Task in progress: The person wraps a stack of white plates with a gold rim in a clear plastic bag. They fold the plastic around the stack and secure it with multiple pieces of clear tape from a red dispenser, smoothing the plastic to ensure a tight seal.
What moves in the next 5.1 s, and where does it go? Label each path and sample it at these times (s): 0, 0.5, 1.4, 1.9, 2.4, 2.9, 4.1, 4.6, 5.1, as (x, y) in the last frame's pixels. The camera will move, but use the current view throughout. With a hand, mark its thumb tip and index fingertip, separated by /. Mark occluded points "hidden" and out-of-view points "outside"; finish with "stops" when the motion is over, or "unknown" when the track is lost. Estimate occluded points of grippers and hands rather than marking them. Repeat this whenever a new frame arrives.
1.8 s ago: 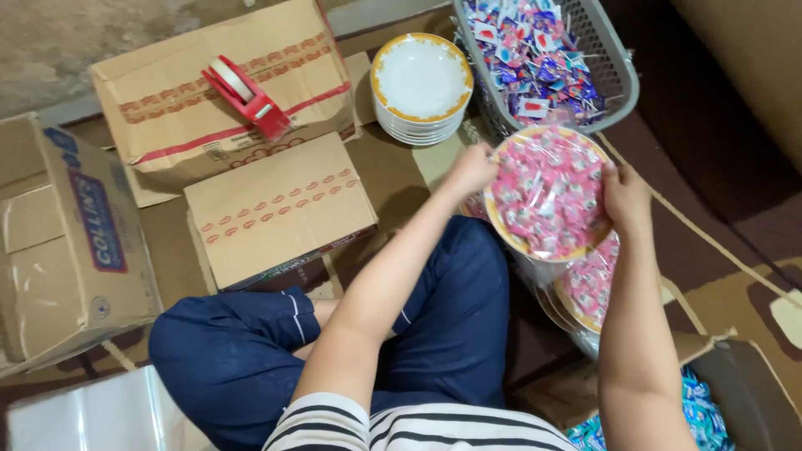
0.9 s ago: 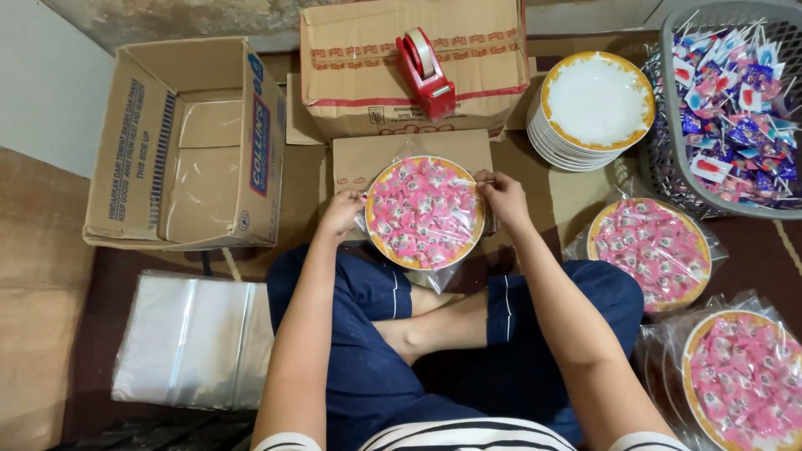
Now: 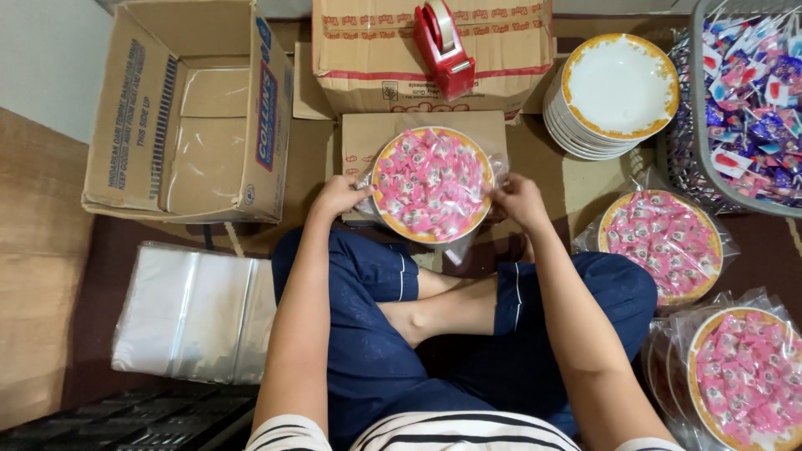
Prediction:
gold-rimmed plate of pink candies in a clear plastic bag: (431, 184) (435, 175) (427, 158) (427, 157) (428, 158) (404, 150) (442, 174) (442, 175) (442, 167)
left hand: (373, 188)/(361, 195) (384, 197)/(376, 200) (378, 187)/(366, 179) (371, 173)/(371, 158) (374, 156)/(372, 155) (392, 101)/(376, 117) (407, 208)/(386, 183) (390, 158)/(382, 164) (386, 155)/(369, 117)
right hand: (485, 196)/(491, 191) (484, 204)/(493, 204) (469, 192)/(476, 187) (438, 220)/(437, 205) (437, 206)/(432, 199) (422, 207)/(421, 192) (455, 220)/(456, 231) (498, 193)/(518, 175) (483, 198)/(500, 178)

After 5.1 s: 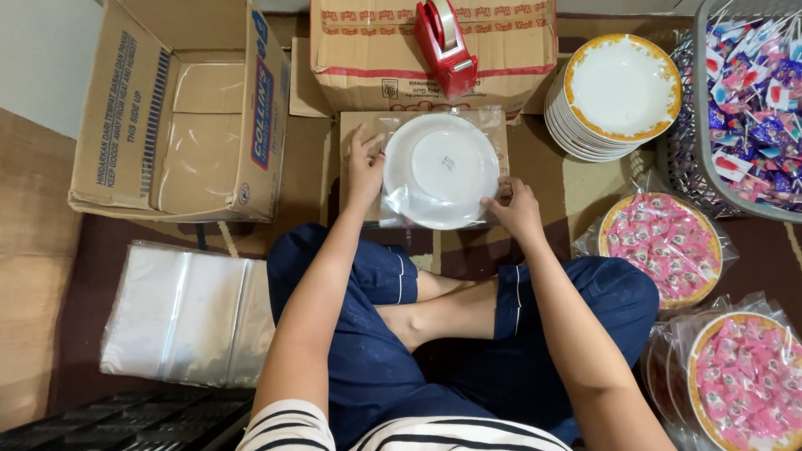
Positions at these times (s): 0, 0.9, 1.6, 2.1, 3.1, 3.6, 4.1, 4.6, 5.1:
left hand: (384, 158)/(367, 118) (392, 199)/(385, 193) (376, 187)/(384, 192) (378, 183)/(379, 188) (383, 193)/(380, 199) (381, 187)/(366, 173) (448, 161)/(452, 134) (440, 158)/(437, 159) (448, 165)/(444, 165)
right hand: (483, 204)/(501, 183) (484, 192)/(506, 187) (490, 177)/(494, 182) (491, 176)/(512, 173) (484, 191)/(506, 176) (484, 188)/(505, 175) (486, 186)/(504, 167) (509, 182)/(513, 173) (459, 206)/(471, 181)

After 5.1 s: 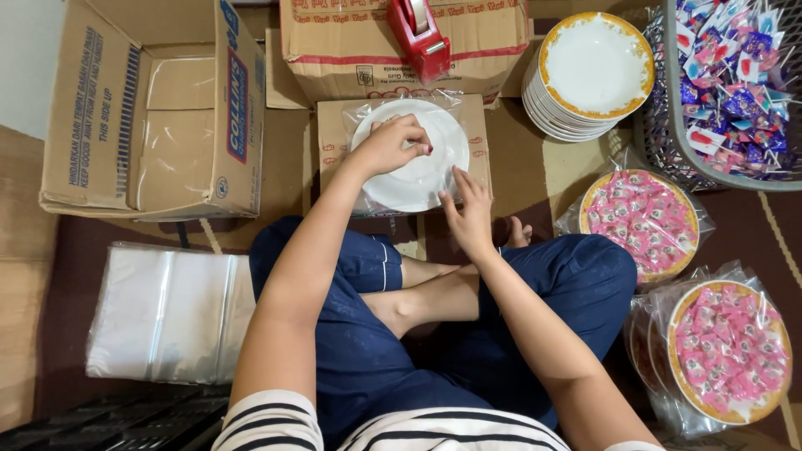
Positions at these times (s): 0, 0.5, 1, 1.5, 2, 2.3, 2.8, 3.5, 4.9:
left hand: (429, 152)/(425, 152) (431, 153)/(433, 158) (424, 150)/(427, 152) (416, 152)/(421, 154) (406, 155)/(410, 157) (402, 156)/(405, 157) (369, 152)/(345, 133) (373, 224)/(377, 217) (362, 190)/(364, 201)
right hand: (442, 192)/(453, 167) (427, 202)/(439, 173) (467, 194)/(473, 162) (467, 191)/(470, 185) (469, 174)/(477, 162) (462, 172)/(472, 165) (459, 191)/(461, 180) (458, 203)/(452, 201) (463, 187)/(466, 185)

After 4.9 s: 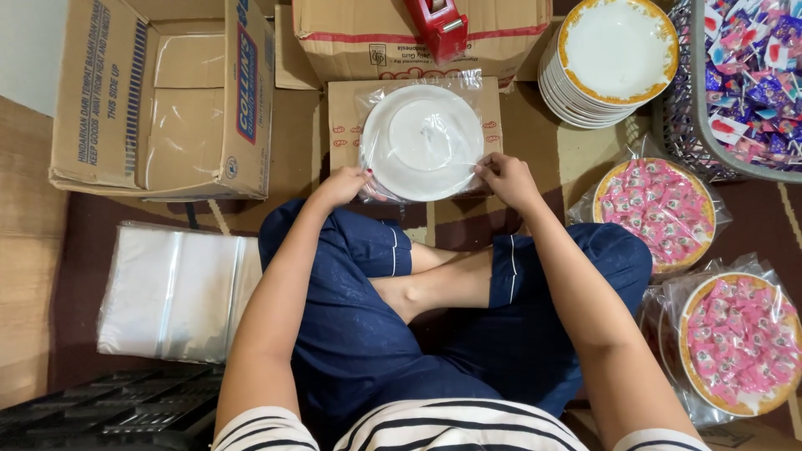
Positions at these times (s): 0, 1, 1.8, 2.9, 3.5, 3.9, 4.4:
gold-rimmed plate of pink candies in a clear plastic bag: (422, 143) (423, 136) (423, 138) (424, 130) stops
left hand: (373, 174)/(374, 185) (369, 153)/(371, 174) (456, 164)/(465, 149) (438, 127)/(437, 97) (426, 124)/(412, 122) (429, 114)/(420, 118) (446, 124)/(434, 129)
right hand: (476, 172)/(479, 171) (479, 165)/(479, 157) (484, 163)/(493, 154) (492, 163)/(499, 153) (489, 163)/(489, 158) (491, 168)/(490, 161) (480, 170)/(486, 160)

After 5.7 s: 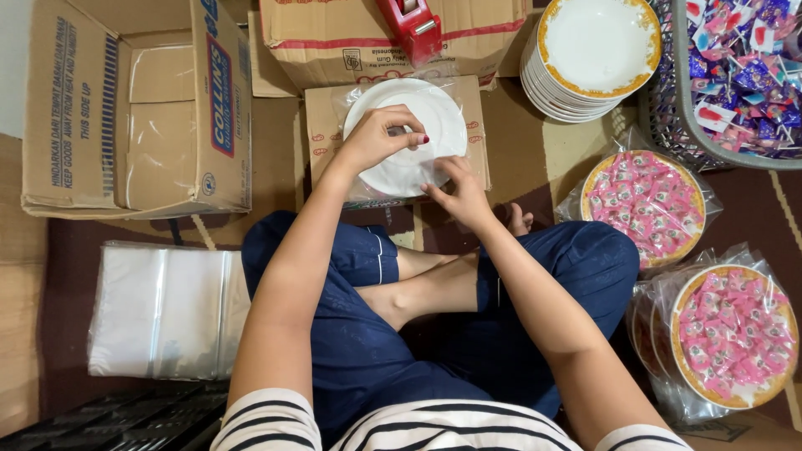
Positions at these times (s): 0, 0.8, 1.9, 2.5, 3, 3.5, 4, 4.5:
left hand: (423, 141)/(424, 139) (406, 142)/(422, 125) (413, 160)/(420, 156) (400, 167)/(403, 162) (395, 165)/(397, 161) (401, 139)/(413, 135) (401, 122)/(402, 127) (410, 117)/(411, 118)
right hand: (422, 190)/(431, 168) (436, 175)/(434, 169) (421, 152)/(410, 151) (421, 145)/(421, 152) (418, 151)/(416, 143) (422, 155)/(418, 144) (438, 192)/(435, 181) (420, 187)/(425, 183)

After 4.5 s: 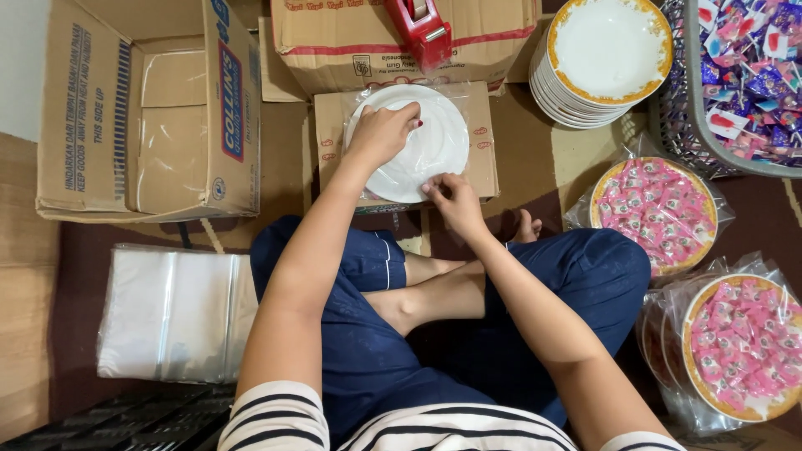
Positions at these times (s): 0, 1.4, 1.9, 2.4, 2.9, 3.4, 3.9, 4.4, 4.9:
gold-rimmed plate of pink candies in a clear plastic bag: (409, 143) (415, 141) (415, 143) (416, 141) (413, 143) (410, 144) (411, 148) (398, 160) (397, 158)
left hand: (414, 121)/(415, 122) (395, 132)/(401, 127) (406, 82)/(417, 120) (392, 140)/(396, 139) (391, 133)/(381, 133) (389, 137)/(378, 136) (391, 140)/(377, 134) (380, 148)/(366, 144) (381, 146)/(366, 143)
right hand: (424, 191)/(429, 187) (459, 157)/(468, 152) (470, 159)/(464, 152) (466, 151)/(472, 151) (466, 150)/(478, 154) (464, 150)/(481, 151) (496, 109)/(494, 113) (452, 36)/(449, 37) (441, 23)/(434, 49)

